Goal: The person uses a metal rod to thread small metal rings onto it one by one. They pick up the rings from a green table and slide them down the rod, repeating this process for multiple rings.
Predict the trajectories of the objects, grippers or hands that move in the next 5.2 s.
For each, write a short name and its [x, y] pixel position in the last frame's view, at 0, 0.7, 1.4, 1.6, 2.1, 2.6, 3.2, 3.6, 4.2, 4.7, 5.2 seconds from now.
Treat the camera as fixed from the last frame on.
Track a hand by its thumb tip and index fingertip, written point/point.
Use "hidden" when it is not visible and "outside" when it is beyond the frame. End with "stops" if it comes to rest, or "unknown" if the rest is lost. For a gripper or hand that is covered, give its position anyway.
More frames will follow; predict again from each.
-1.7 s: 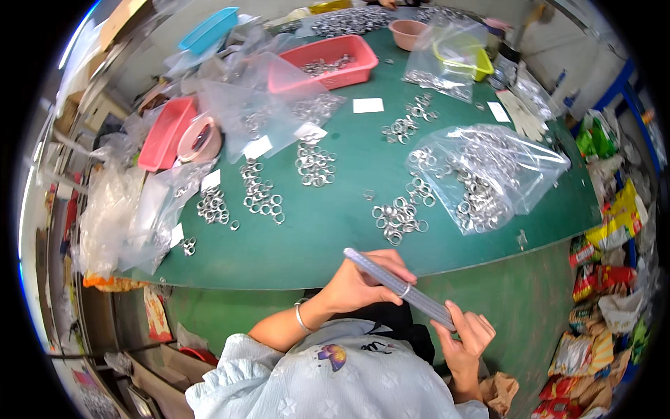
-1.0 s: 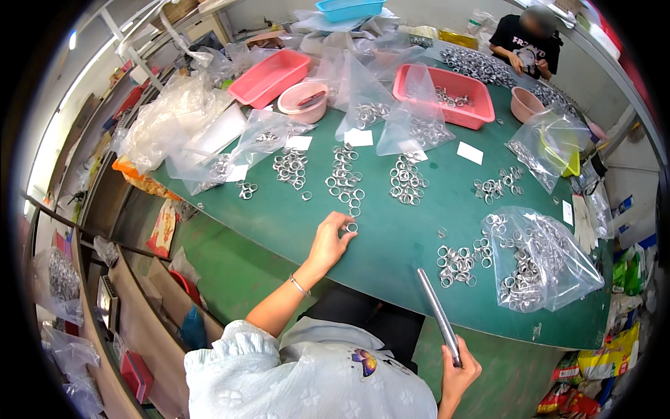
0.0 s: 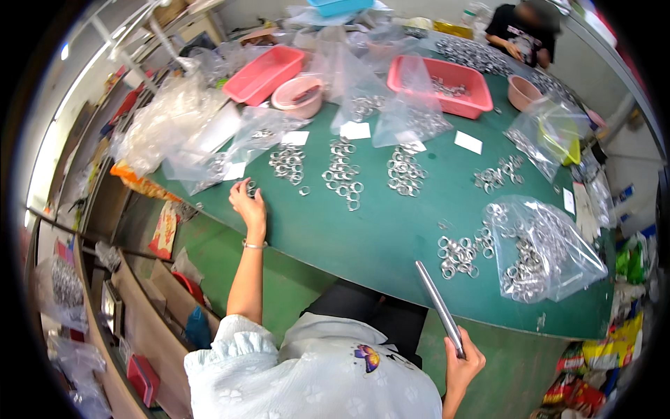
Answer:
tapered metal sizing rod: [441, 308] [471, 306] [460, 304] [464, 308] [470, 305] [469, 305] [471, 300] [484, 304] [475, 303] [460, 312] [443, 312]
silver signet ring: [443, 225] [439, 220] [450, 256] [444, 240] [439, 245] [441, 252] hidden hidden hidden hidden hidden
silver metal ring: hidden hidden hidden hidden hidden hidden hidden hidden [460, 241] [459, 262] [459, 320]
left hand: [263, 192]/[256, 182] [444, 228]/[443, 214] [447, 274]/[458, 253] [438, 246]/[446, 228] [432, 234]/[444, 244] [436, 239]/[447, 253] [456, 115]/[463, 131] [448, 227]/[450, 221] [453, 252]/[467, 229] [446, 272]/[461, 258] [443, 331]/[460, 316]
right hand: [448, 339]/[462, 329] [466, 341]/[479, 333] [459, 342]/[474, 329] [461, 345]/[474, 332] [461, 343]/[472, 331] [460, 342]/[471, 331] [462, 339]/[470, 330] [472, 341]/[480, 331] [465, 339]/[474, 330] [459, 345]/[473, 334] [451, 350]/[470, 339]

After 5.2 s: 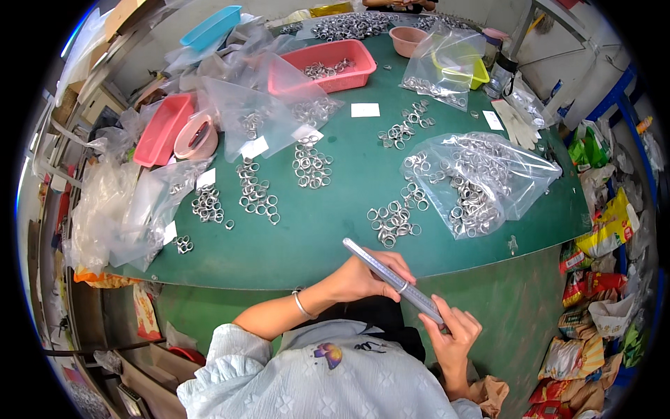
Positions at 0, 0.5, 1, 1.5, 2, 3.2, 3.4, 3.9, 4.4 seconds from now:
tapered metal sizing rod: [396, 282] [388, 284] [387, 287] [385, 296] [391, 284] [431, 266] [432, 268] [405, 267] [409, 276]
silver metal ring: [403, 288] [402, 293] [405, 299] [407, 306] [404, 292] [226, 228] stops
silver metal ring: hidden hidden hidden hidden hidden hidden [373, 212] [360, 225] [367, 236]
left hand: [400, 302]/[411, 280] [400, 310]/[409, 285] [402, 314]/[413, 290] [403, 321]/[416, 297] [403, 304]/[408, 281] [338, 221]/[337, 207] [373, 217]/[375, 203] [350, 225]/[362, 212] [367, 247]/[372, 226]
right hand: [422, 314]/[435, 296] [420, 319]/[435, 300] [418, 320]/[434, 303] [421, 320]/[435, 304] [421, 313]/[433, 297] [445, 299]/[456, 286] [445, 300]/[457, 288] [427, 302]/[436, 287] [425, 305]/[435, 289]

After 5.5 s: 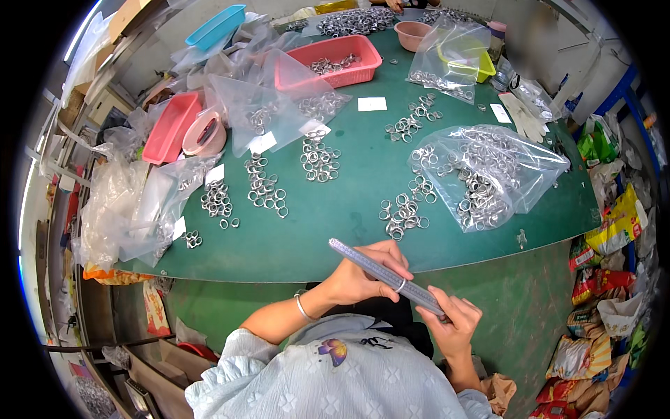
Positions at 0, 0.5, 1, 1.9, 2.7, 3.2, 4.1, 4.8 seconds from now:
tapered metal sizing rod: [387, 277] [385, 279] [387, 281] [390, 264] [395, 264] [420, 257] [420, 257] [414, 263]
silver metal ring: [401, 285] [401, 287] [406, 291] [393, 265] [318, 219] [285, 221] [240, 223] [240, 223]
silver metal ring: hidden hidden hidden hidden hidden hidden [369, 204] [402, 250]
left hand: [399, 302]/[406, 279] [403, 303]/[406, 283] [405, 308]/[410, 285] [385, 279]/[402, 261] [326, 226]/[331, 215] [265, 221]/[254, 206] [370, 210]/[371, 194] [392, 254]/[389, 229]
right hand: [418, 306]/[431, 289] [422, 304]/[434, 287] [421, 302]/[433, 287] [424, 312]/[439, 288] [422, 297]/[429, 284] [437, 293]/[442, 284] [434, 297]/[437, 285] [431, 301]/[444, 284]

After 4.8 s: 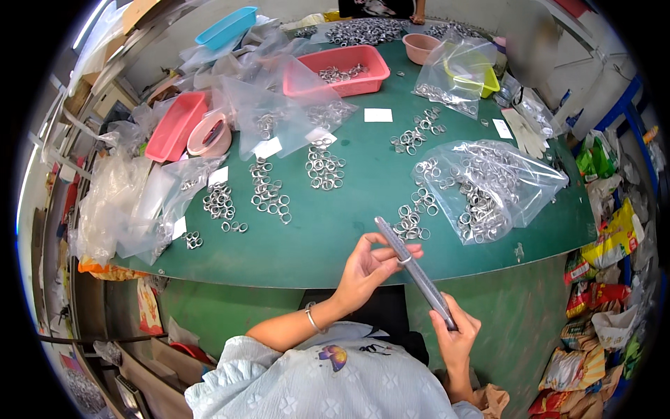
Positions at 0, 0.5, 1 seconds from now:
tapered metal sizing rod: [416, 273] [401, 287] [399, 290]
silver metal ring: [405, 260] [400, 284] [402, 290]
left hand: [396, 263]/[393, 240] [395, 297]/[409, 277] [392, 308]/[411, 286]
right hand: [430, 311]/[444, 294] [428, 322]/[443, 305] [425, 326]/[441, 307]

